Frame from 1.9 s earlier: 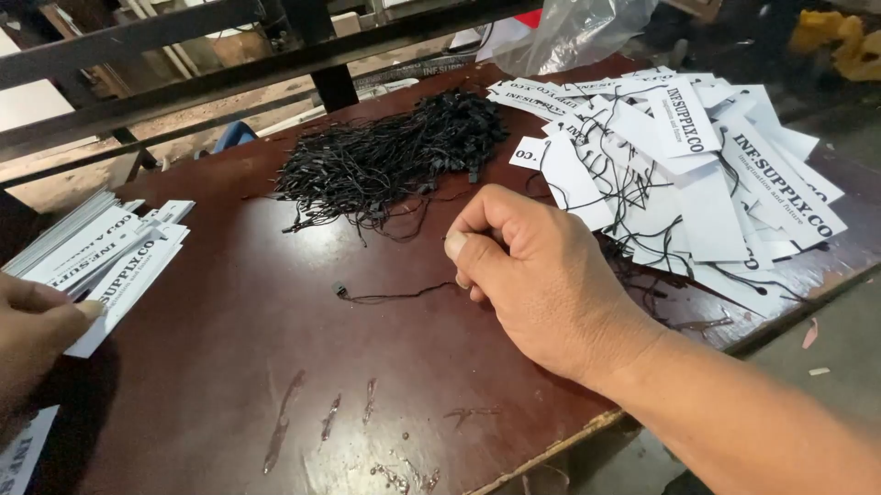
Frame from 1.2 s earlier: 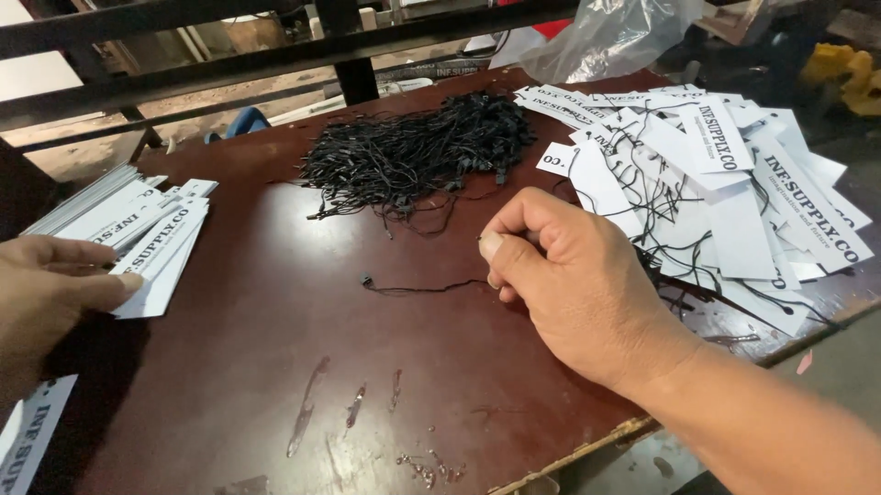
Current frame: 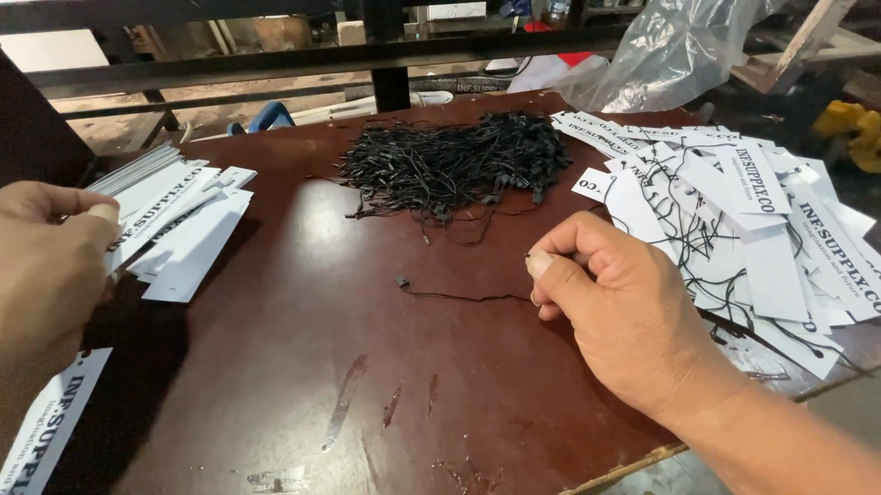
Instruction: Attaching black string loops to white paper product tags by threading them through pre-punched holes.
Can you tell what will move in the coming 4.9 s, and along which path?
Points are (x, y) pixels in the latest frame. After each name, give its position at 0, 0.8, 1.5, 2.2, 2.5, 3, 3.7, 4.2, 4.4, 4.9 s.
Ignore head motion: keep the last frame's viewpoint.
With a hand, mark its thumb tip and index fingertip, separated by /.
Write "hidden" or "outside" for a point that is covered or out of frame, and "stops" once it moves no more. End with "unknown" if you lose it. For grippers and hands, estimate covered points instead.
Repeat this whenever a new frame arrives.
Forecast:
white printed paper tag: (161, 227) (202, 176) (504, 300) (532, 314) (531, 315) (537, 325) (543, 338) (541, 341) (534, 343) (547, 340)
left hand: (115, 205)/(117, 202) (177, 192)/(170, 186) (447, 231)/(445, 228) (516, 247)/(517, 244) (513, 259)/(531, 245) (516, 274)/(541, 263) (511, 260)/(532, 274) (512, 258)/(520, 273) (515, 265)/(525, 275) (519, 266)/(523, 275)
right hand: (541, 264)/(539, 287) (543, 266)/(539, 286) (537, 255)/(538, 275) (532, 253)/(541, 270) (530, 254)/(541, 276) (541, 253)/(552, 278) (539, 261)/(541, 291) (525, 262)/(522, 287) (527, 263)/(525, 286) (528, 262)/(520, 279)

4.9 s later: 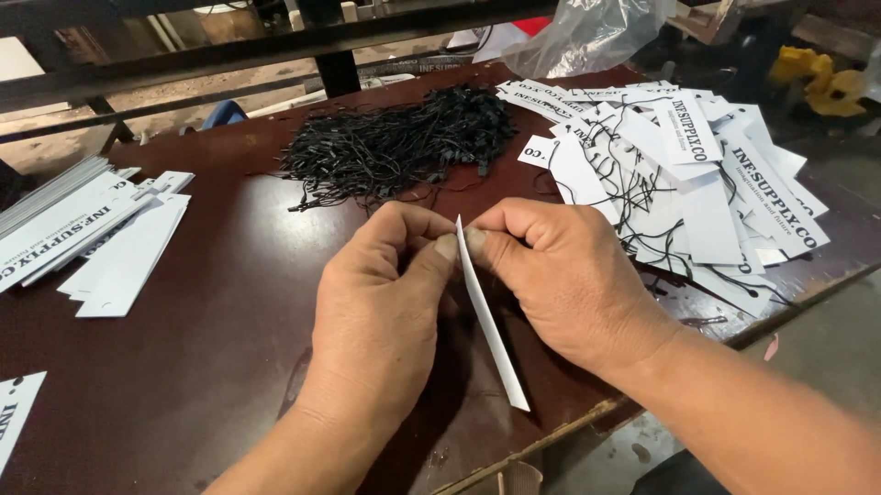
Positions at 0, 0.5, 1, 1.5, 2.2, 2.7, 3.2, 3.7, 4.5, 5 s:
white printed paper tag: (490, 313) (471, 308) (500, 280) (488, 294) (501, 284) (516, 248) (513, 255) (518, 204) (643, 157) (635, 158)
black string loop: hidden hidden hidden hidden (457, 211) (473, 176) (392, 200) (524, 140) (620, 146) (621, 147)
left hand: (454, 243)/(458, 251) (455, 230)/(455, 256) (477, 196)/(472, 218) (466, 211)/(466, 235) (433, 219)/(439, 227) (333, 178)/(365, 171) (253, 184)/(250, 180) (325, 201)/(341, 199) (295, 208)/(314, 197) (326, 203)/(348, 203)
right hand: (465, 238)/(460, 256) (474, 231)/(474, 249) (476, 199)/(478, 238) (474, 210)/(486, 251) (483, 232)/(484, 261) (514, 203)/(523, 221) (521, 219)/(532, 165) (523, 215)/(548, 142) (659, 134)/(667, 92) (490, 165)/(473, 159)

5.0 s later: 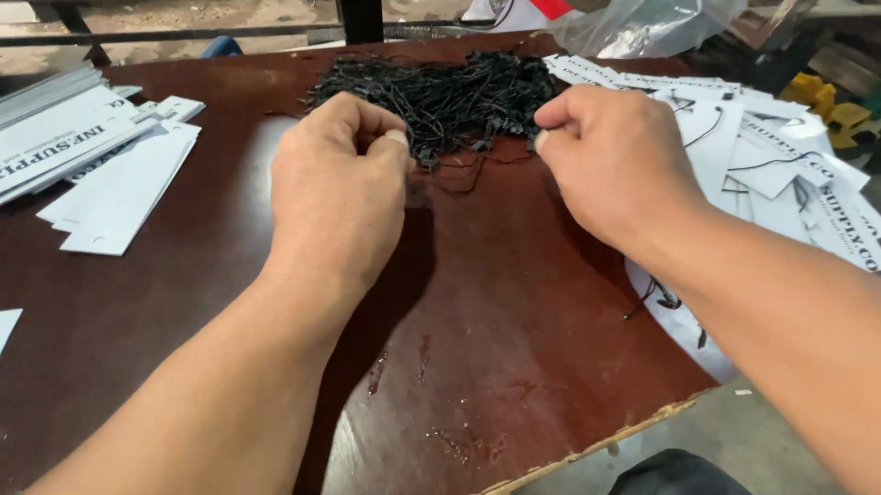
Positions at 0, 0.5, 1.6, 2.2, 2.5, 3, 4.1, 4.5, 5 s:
black string loop: hidden (507, 162) (505, 161) (551, 139) (569, 138) (444, 51) (635, 166) (521, 214) (540, 163)
left hand: (383, 149)/(407, 152) (392, 152)/(415, 161) (395, 158)/(416, 169) (447, 162)/(466, 154) (540, 167)/(555, 156) (461, 133)/(423, 49) (438, 28)/(443, 89) (497, 167)/(525, 157) (500, 153)/(522, 151)
right hand: (562, 134)/(536, 126) (540, 140)/(566, 166) (531, 146)/(533, 155) (590, 127)/(596, 115) (599, 160)/(576, 137) (579, 182)/(576, 116) (638, 98)/(617, 111) (552, 204)/(519, 139) (637, 114)/(623, 80)

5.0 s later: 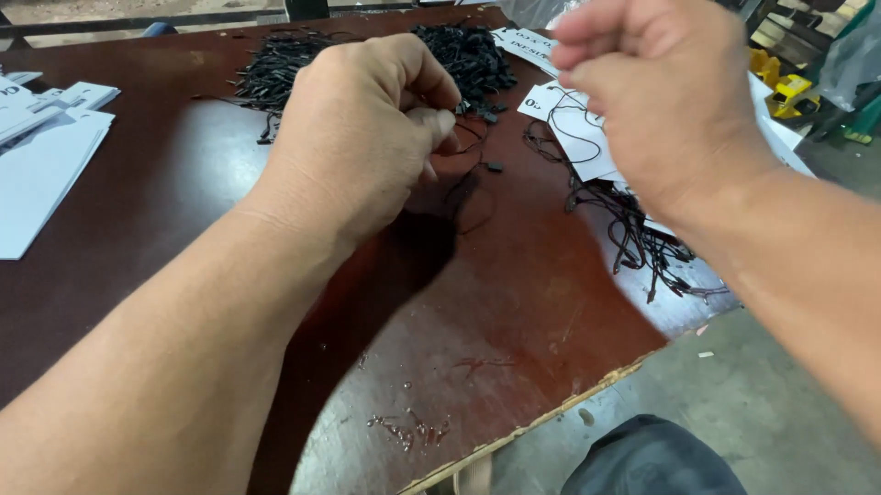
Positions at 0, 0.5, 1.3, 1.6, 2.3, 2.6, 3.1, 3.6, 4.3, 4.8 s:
white printed paper tag: (41, 190) (41, 190) (41, 190) (41, 190) (41, 190) (41, 190) (42, 160) (16, 167) (49, 174) outside
black string loop: (475, 131) (474, 154) (467, 169) (463, 165) (469, 165) (455, 202) stops
left hand: (433, 122)/(455, 118) (474, 125)/(479, 107) (456, 144)/(432, 167) (450, 144)/(428, 166) (454, 141)/(442, 172) (341, 133)/(354, 148) (51, 188)/outside outside (64, 204)/outside outside
right hand: (571, 76)/(554, 39) (462, 161)/(465, 169) (469, 165)/(475, 178) (466, 168)/(468, 179) (476, 172)/(473, 185) (482, 164)/(480, 183) stops

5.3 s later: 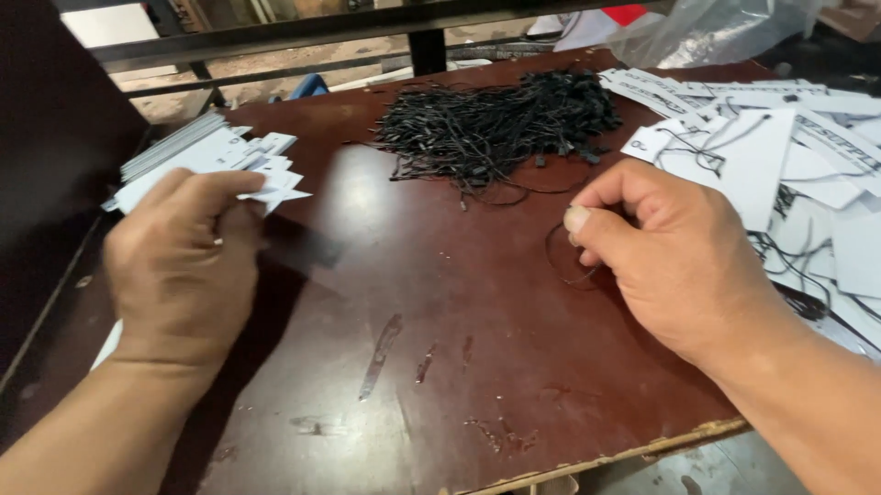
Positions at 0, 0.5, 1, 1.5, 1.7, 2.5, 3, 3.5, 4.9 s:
white printed paper tag: (268, 198) (296, 198) (429, 225) (547, 252) (558, 253) (612, 276) (628, 279) (605, 258) (615, 237)
black string loop: (549, 250) (548, 252) (555, 248) (580, 256) (591, 255) hidden hidden (566, 186) (551, 193)
left hand: (239, 205)/(258, 184) (281, 200)/(270, 219) (417, 190)/(454, 182) (545, 220)/(573, 200) (565, 225)/(604, 201) (573, 212)/(570, 227) (562, 201)/(556, 227) (529, 191)/(536, 212) (479, 166)/(466, 170)
right hand: (581, 218)/(573, 236) (577, 223)/(573, 241) (578, 220)/(576, 238) (586, 204)/(580, 223) (597, 202)/(588, 218) (595, 202)/(578, 223) (601, 189)/(643, 248) (601, 200)/(605, 230) (624, 204)/(634, 131)

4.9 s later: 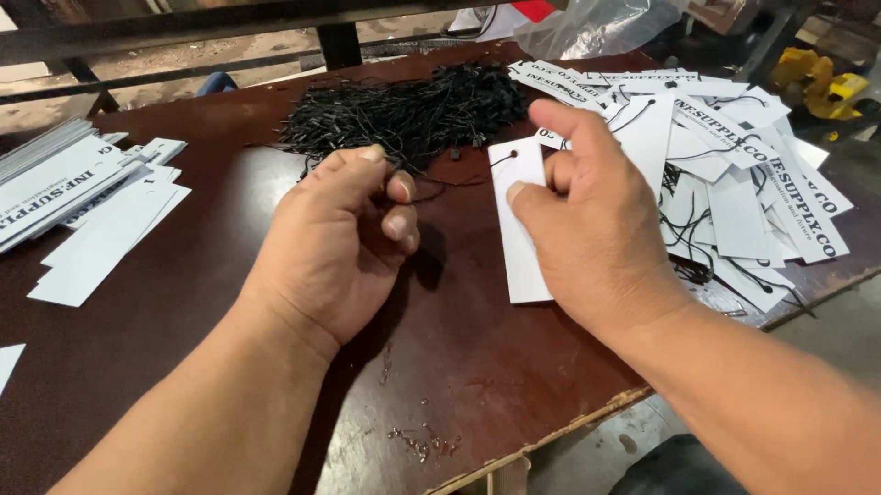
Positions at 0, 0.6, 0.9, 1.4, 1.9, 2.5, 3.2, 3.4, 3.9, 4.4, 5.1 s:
white printed paper tag: (523, 223) (556, 195) (552, 155) (633, 105) (641, 117) (650, 132) stops
black string loop: (461, 183) (509, 176) (561, 121) (596, 136) (612, 126) (634, 114) stops
black string loop: hidden hidden hidden hidden hidden hidden (506, 169) (535, 162) (513, 172) (546, 154) (555, 178)
left hand: (383, 160)/(370, 165) (451, 219)/(437, 251) (480, 245)/(499, 239) (429, 206)/(450, 212) (420, 195)/(442, 199) (371, 172)/(390, 166) (495, 250)/(478, 218) (480, 244)/(474, 214) (459, 195)/(465, 192) (414, 182)/(430, 174) (351, 154)/(364, 162)
right hand: (530, 189)/(535, 116) (568, 165)/(575, 121) (554, 161)/(603, 93) (650, 91)/(677, 26) (619, 107)/(607, 68) (531, 158)/(501, 158) (533, 140)/(541, 151) (562, 130)/(552, 141) (567, 168)/(573, 172) (677, 148)/(688, 141) (574, 192)/(581, 192)

